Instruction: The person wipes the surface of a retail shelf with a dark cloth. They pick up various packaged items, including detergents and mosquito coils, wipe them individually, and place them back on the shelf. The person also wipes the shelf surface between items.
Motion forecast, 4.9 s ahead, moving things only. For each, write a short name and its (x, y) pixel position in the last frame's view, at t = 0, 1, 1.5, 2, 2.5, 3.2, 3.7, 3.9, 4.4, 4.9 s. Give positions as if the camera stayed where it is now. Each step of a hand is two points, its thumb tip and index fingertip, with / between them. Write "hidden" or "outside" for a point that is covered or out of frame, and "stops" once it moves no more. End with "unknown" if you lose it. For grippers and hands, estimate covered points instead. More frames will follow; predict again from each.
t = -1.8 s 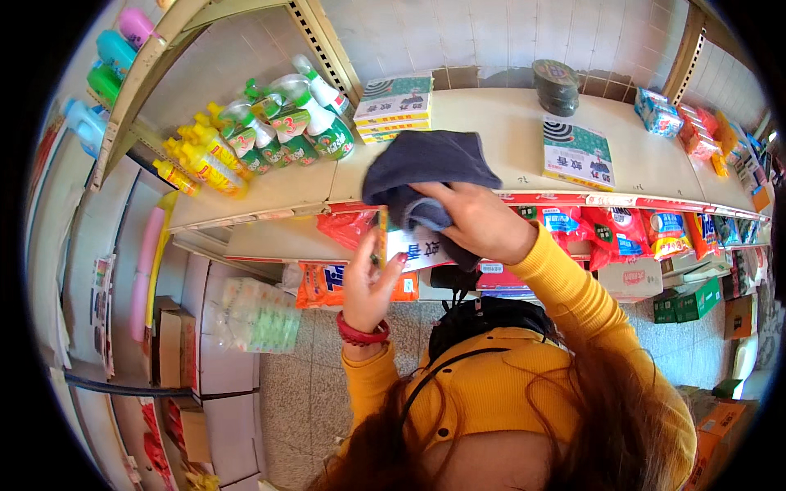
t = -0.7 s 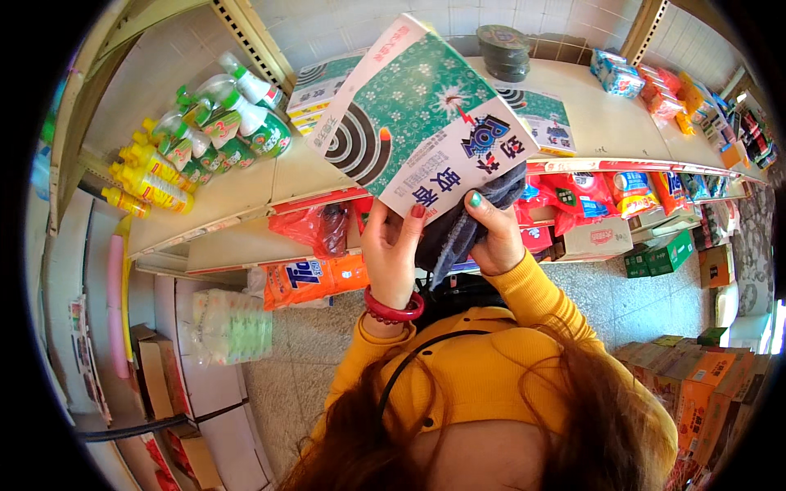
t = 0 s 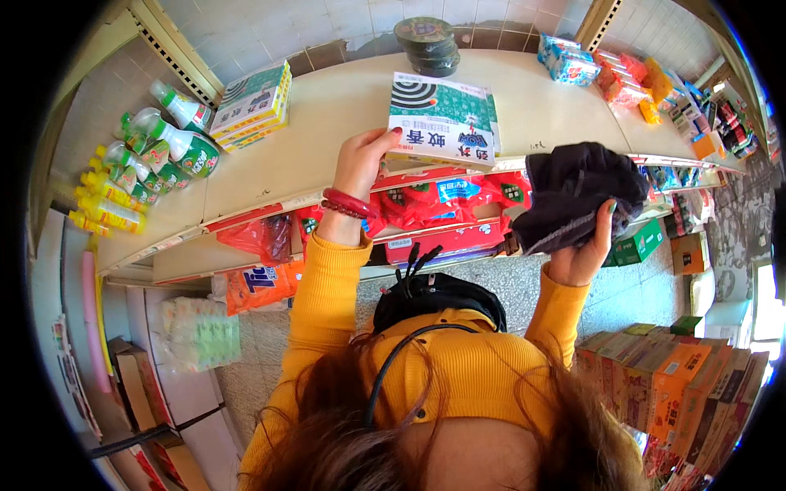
dark cloth: (577, 194) (333, 118) (289, 129) (326, 136) (197, 235) (237, 223) (206, 217) (186, 252) (249, 213) (313, 212)
green and white mosquito coil box: (250, 98) (250, 98) (249, 96) (239, 139) (198, 248) (174, 282) (163, 285) (165, 291) (178, 283) (226, 227)
left hand: (396, 131)/(402, 137) (235, 112)/(214, 117) (226, 115)/(208, 119) (227, 176)/(236, 162) (207, 281)/(195, 258) (186, 316)/(179, 295) (181, 310)/(174, 299) (183, 315)/(173, 307) (182, 316)/(179, 300) (207, 269)/(213, 254)
right hand: (613, 208)/(596, 180) (334, 103)/(331, 92) (278, 114)/(277, 105) (320, 132)/(317, 120) (225, 262)/(179, 240) (227, 229)/(221, 178) (249, 250)/(203, 228) (232, 275)/(181, 270) (235, 224)/(224, 190) (305, 201)/(279, 189)

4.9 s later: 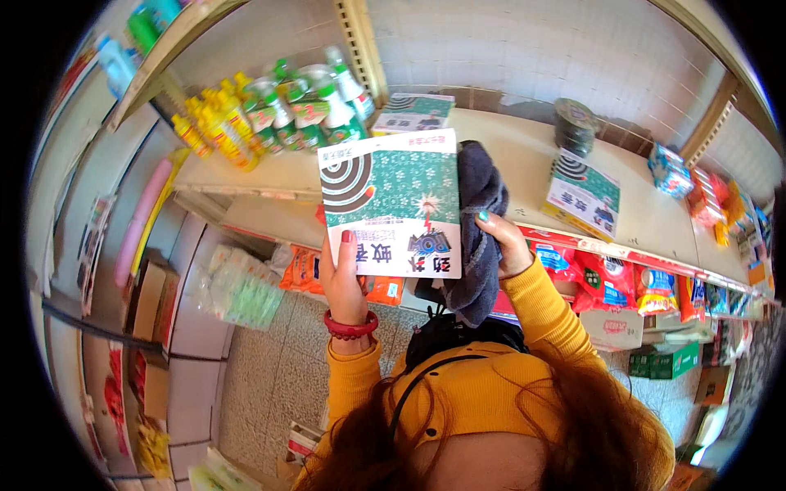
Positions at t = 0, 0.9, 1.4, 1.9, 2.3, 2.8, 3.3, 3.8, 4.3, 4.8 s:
dark cloth: (476, 227) (661, 300) (645, 276) (636, 273) (626, 267) (621, 267) (563, 240) (366, 248) (362, 239) (450, 237)
green and white mosquito coil box: (392, 205) (587, 186) stops
green and white mosquito coil box: (414, 114) (414, 114) (414, 114) (416, 117) (418, 115) (429, 119) (423, 142) (339, 252) (318, 271) (352, 213)
left hand: (344, 232)/(353, 223) (547, 163)/(522, 148) (409, 128)/(379, 119) (404, 131)/(372, 122) (414, 143)/(378, 117) (403, 125)/(400, 136) (386, 159)/(395, 166) (314, 293)/(319, 283) (282, 312)/(291, 304) (318, 272)/(323, 248)
right hand: (477, 215)/(451, 196) (682, 310)/(679, 285) (666, 290)/(662, 269) (657, 280)/(651, 259) (647, 273)/(639, 251) (640, 275)/(633, 256) (553, 263)/(560, 233) (364, 275)/(348, 230) (358, 253)/(357, 209) (436, 261)/(432, 219)

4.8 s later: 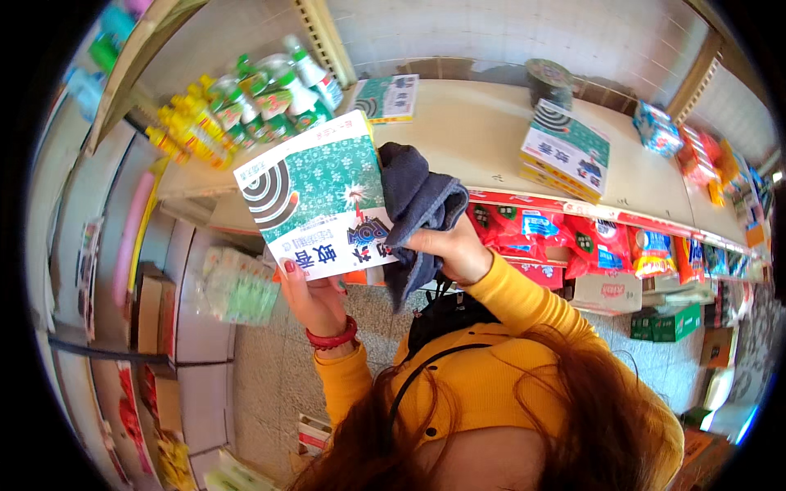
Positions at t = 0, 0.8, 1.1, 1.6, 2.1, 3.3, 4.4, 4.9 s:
dark cloth: (418, 211) (649, 299) (649, 302) (628, 278) hidden (607, 284) (348, 204) (303, 226)
green and white mosquito coil box: (318, 199) (576, 137) stops
green and white mosquito coil box: (384, 98) (384, 98) (384, 98) (397, 88) (452, 83) (487, 71) (381, 188) (280, 255)
left hand: (290, 263)/(295, 237) (514, 102)/(487, 101) (393, 107)/(353, 91) (396, 104)/(355, 82) (406, 69)/(392, 56) (456, 73)/(444, 60) (342, 226)/(333, 202) (281, 276)/(280, 263)
right hand: (405, 238)/(398, 194) (662, 306)/(665, 292) (664, 304)/(663, 292) (645, 278)/(647, 266) unknown

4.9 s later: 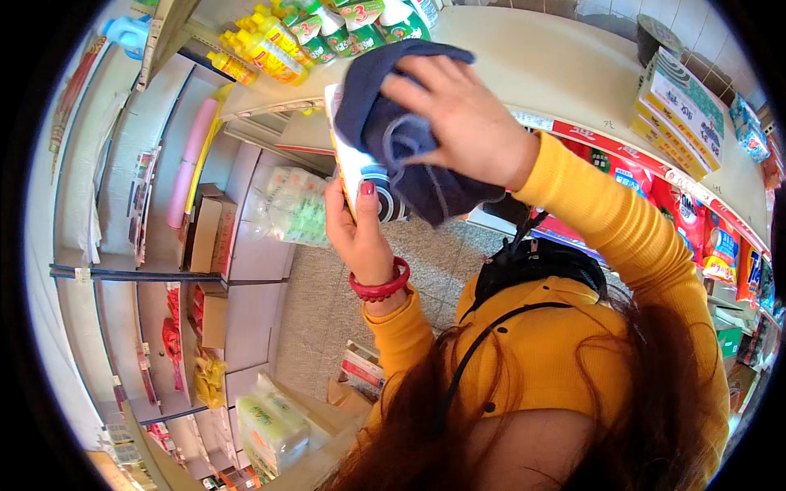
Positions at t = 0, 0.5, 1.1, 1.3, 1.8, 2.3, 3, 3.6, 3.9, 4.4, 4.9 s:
dark cloth: (405, 129) (461, 149) (505, 131) (533, 59) (561, 49) (482, 22) (534, 77) (524, 75) stops
green and white mosquito coil box: (381, 153) (372, 122) (423, 163) (367, 141) (292, 124) (284, 140) (327, 98) (413, 2) (467, 14) (459, 14) (423, 8)
left hand: (367, 187)/(366, 173) (359, 184)/(356, 168) (391, 201)/(373, 174) (355, 191)/(335, 174) (282, 162)/(270, 153) (269, 166)/(262, 157) (312, 128)/(310, 113) (338, 85)/(347, 68) (294, 137)/(295, 122) (305, 154)/(309, 143) (322, 156)/(327, 147)
right hand: (417, 145)/(393, 84) (451, 153)/(471, 93) (516, 155)/(489, 97) (526, 59)/(516, 0) (524, 45)/(530, 34) (469, 28)/(461, 20) (534, 100)/(517, 79) (523, 42)/(526, 23) (525, 30)/(529, 26) (502, 49)/(517, 36) (688, 110)/(725, 108)

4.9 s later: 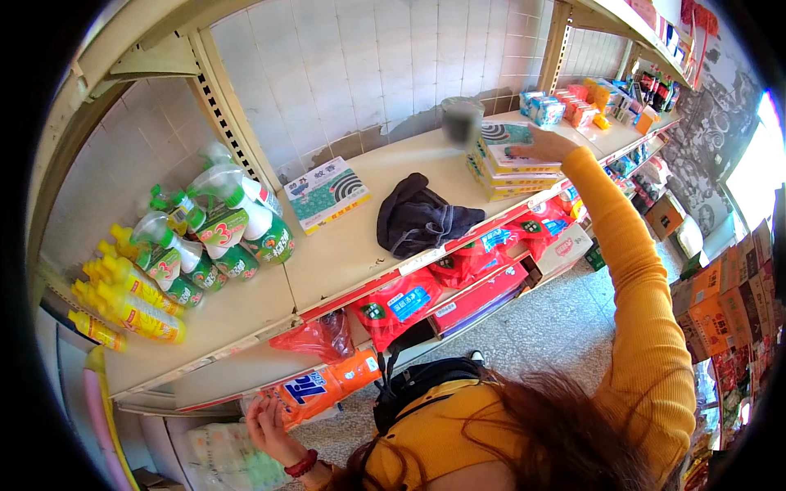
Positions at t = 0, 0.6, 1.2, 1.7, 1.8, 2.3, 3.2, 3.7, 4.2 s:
green and white mosquito coil box: (516, 171) (516, 171) (516, 171) (516, 171) (516, 171) (516, 171) (505, 154) (494, 146) (507, 165)
green and white mosquito coil box: (516, 145) (506, 146) (487, 158) (346, 165) (323, 172) (316, 193) stops
left hand: (259, 412)/(255, 400) (296, 383)/(293, 372) (338, 356)/(339, 343) (297, 396)/(295, 384) (292, 409)/(288, 397) (287, 434)/(283, 425) (289, 412)/(287, 402) (316, 450)/(314, 444) (379, 428)/(379, 426)
right hand: (507, 149)/(524, 119) (485, 149)/(492, 147) (517, 202)/(494, 156) (373, 178)/(352, 161) (337, 189)/(318, 175) (333, 212)/(306, 204) (519, 188)/(500, 150) (523, 165)/(498, 137) (527, 201)/(510, 161)

